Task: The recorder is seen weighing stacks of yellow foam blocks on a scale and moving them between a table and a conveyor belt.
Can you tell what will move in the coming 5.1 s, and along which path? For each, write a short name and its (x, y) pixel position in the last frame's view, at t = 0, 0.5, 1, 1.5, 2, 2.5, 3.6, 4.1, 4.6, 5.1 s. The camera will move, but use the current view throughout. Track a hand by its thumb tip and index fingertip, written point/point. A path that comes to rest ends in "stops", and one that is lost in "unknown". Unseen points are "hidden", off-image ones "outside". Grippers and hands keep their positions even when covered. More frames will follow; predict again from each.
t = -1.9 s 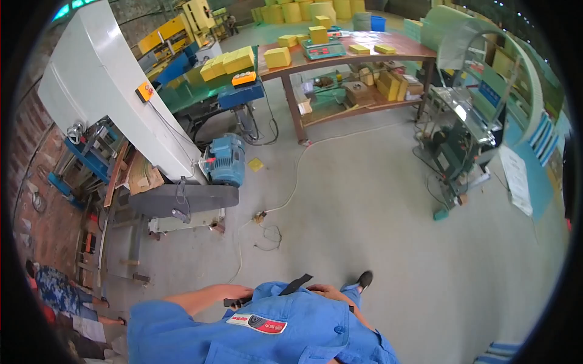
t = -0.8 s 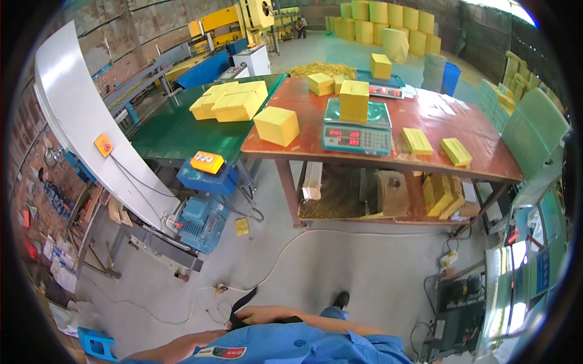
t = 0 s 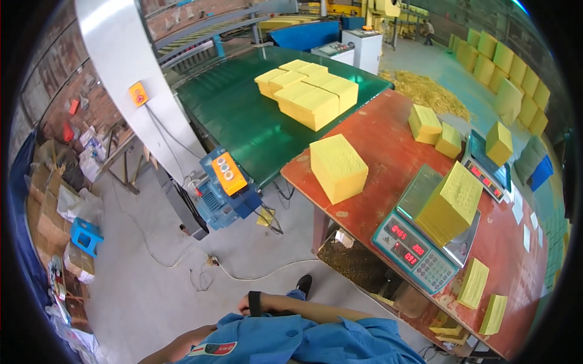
thick yellow paper stack: (339, 168) (339, 168) (339, 168) (339, 168) (339, 168) (339, 168) (323, 167) (348, 196) (352, 202) (333, 205)
left hand: (237, 298)/(237, 292) (294, 254)/(297, 251) (304, 248)/(303, 243) (290, 268)/(286, 263) (365, 209)/(366, 209) (361, 201)/(363, 204) (324, 153)/(321, 153) (347, 179)/(351, 174) (298, 203)/(306, 214) (310, 194)/(323, 200)
right hand: (243, 314)/(243, 314) (266, 257)/(265, 255) (310, 262)/(307, 259) (358, 307)/(357, 308) (370, 307)/(370, 304) (398, 304)/(399, 301) (414, 268)/(413, 260) (369, 192)/(387, 170) (364, 183)/(372, 171) (343, 185)/(348, 165)

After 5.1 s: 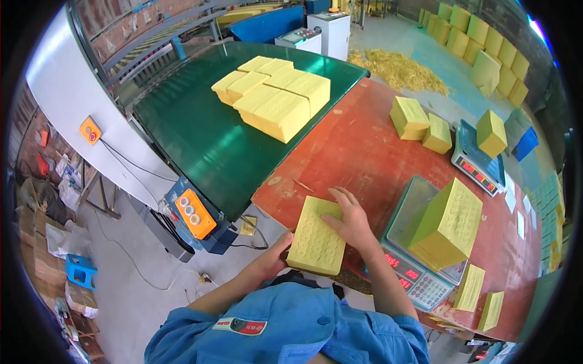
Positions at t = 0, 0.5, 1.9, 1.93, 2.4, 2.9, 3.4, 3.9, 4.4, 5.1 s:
thick yellow paper stack: (318, 236) (317, 236) (471, 196) (471, 195) (469, 194) (458, 188) (460, 176) (474, 187) stops
left hand: (291, 232)/(306, 232) (301, 237)/(305, 228) (487, 179)/(468, 178) (486, 179)/(468, 179) (482, 180)/(461, 181) (442, 159)/(437, 160) (430, 174)/(430, 172) (316, 204)/(314, 185) (319, 204)/(315, 186) (368, 194)/(373, 183)
right hand: (327, 219)/(330, 195) (342, 277)/(339, 271) (476, 232)/(468, 224) (476, 232)/(468, 225) (475, 233)/(467, 224) (488, 227)/(485, 216) (477, 196)/(472, 185) (455, 285)/(454, 278) (449, 281)/(455, 274) (445, 280)/(451, 273)

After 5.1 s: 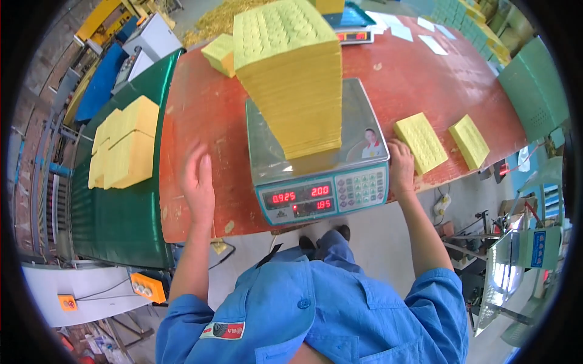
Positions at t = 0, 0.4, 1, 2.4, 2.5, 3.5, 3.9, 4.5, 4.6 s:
thick yellow paper stack: (289, 53) (289, 53) (289, 53) (289, 53) (289, 53) (289, 53) (289, 53) (309, 97) (322, 94)
thick yellow paper stack: (305, 127) (305, 127) (305, 127) (305, 127) (305, 127) (305, 127) (305, 127) (316, 171) (324, 171)
left hand: (206, 166)/(202, 152) (272, 68)/(274, 42) (240, 44)/(245, 45) (398, 152)/(382, 146) (400, 152)/(383, 147) (421, 152)/(406, 129) (170, 62)/(168, 65) (287, 64)/(297, 82) (303, 63)/(311, 86)
right hand: (386, 154)/(387, 144) (384, 156)/(385, 147) (378, 154)/(379, 146) (423, 137)/(415, 120) (422, 138)/(413, 121) (431, 143)/(430, 130) (410, 113)/(400, 95) (352, 96)/(337, 85) (371, 118)/(366, 99)

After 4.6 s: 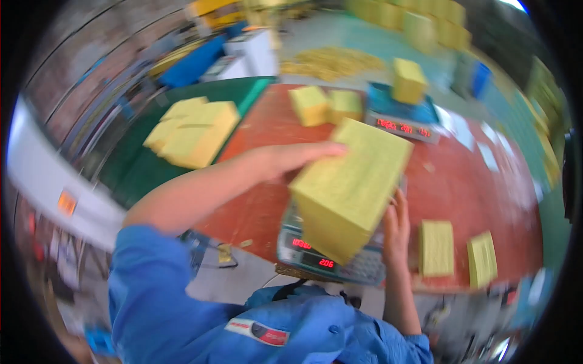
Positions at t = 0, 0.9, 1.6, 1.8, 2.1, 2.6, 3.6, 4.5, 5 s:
thick yellow paper stack: (353, 177) (476, 188) (538, 183) (543, 180) (545, 184) stops
thick yellow paper stack: (335, 237) (475, 221) (527, 209) (532, 203) (535, 200) stops
left hand: (345, 150)/(350, 167) (479, 170)/(473, 177) (543, 176)/(532, 183) (548, 171)/(537, 178) (554, 196)/(546, 196) (493, 227)/(498, 209) (181, 260)/(171, 231) (148, 257)/(140, 248) (129, 254)/(124, 248)
right hand: (388, 208)/(392, 191) (497, 222)/(481, 223) (506, 259)/(511, 252) (507, 259)/(511, 252) (507, 263)/(511, 256) (510, 257)/(511, 251) (266, 305)/(257, 299) (249, 254)/(245, 248) (248, 250)/(242, 247)

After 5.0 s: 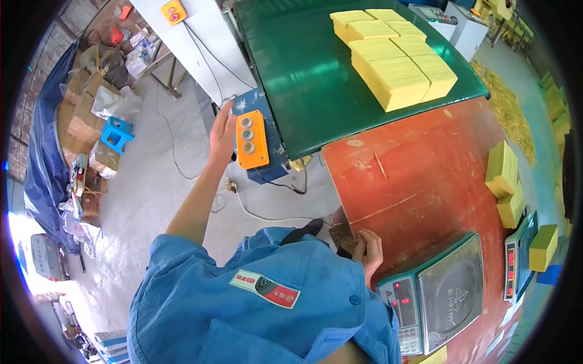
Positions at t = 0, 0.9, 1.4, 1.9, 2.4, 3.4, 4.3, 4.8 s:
thick yellow paper stack: (392, 77) (392, 77) (392, 77) (392, 77) (392, 77) (381, 215) (398, 210) (397, 194)
left hand: (233, 118)/(231, 104) (240, 166)/(245, 149) (240, 165)/(246, 149) (239, 165)/(243, 149) (256, 148)/(260, 130) (393, 237)/(420, 224) (360, 225)/(397, 177) (358, 209)/(379, 170)
right hand: (362, 239)/(362, 233) (356, 236)/(356, 233) (356, 236)/(356, 232) (355, 239)/(355, 235) (356, 236)/(354, 231) (339, 254)/(337, 245) (384, 253)/(410, 238) (383, 239)/(410, 224)

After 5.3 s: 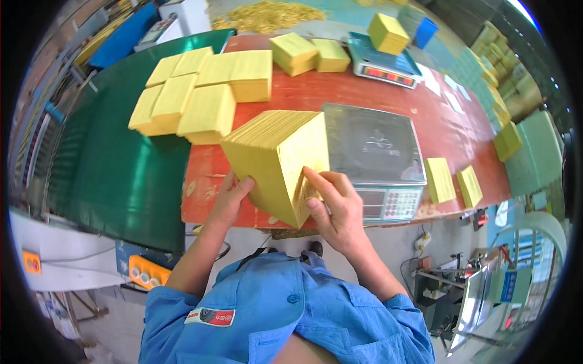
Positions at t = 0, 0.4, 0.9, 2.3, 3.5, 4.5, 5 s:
thick yellow paper stack: (278, 166) (412, 135) (406, 122) (390, 131) (322, 124) (391, 133) (391, 133)
left hand: (252, 177)/(257, 161) (377, 127)/(386, 136) (360, 126)/(357, 139) (374, 105)/(365, 113) (288, 124)/(305, 122) (350, 93)/(333, 94) (277, 75)/(260, 56)
right hand: (309, 200)/(312, 171) (422, 148)/(424, 133) (408, 118)/(406, 119) (404, 135)/(391, 131) (374, 152)/(365, 142) (435, 177)/(428, 172) (411, 224)/(406, 217)

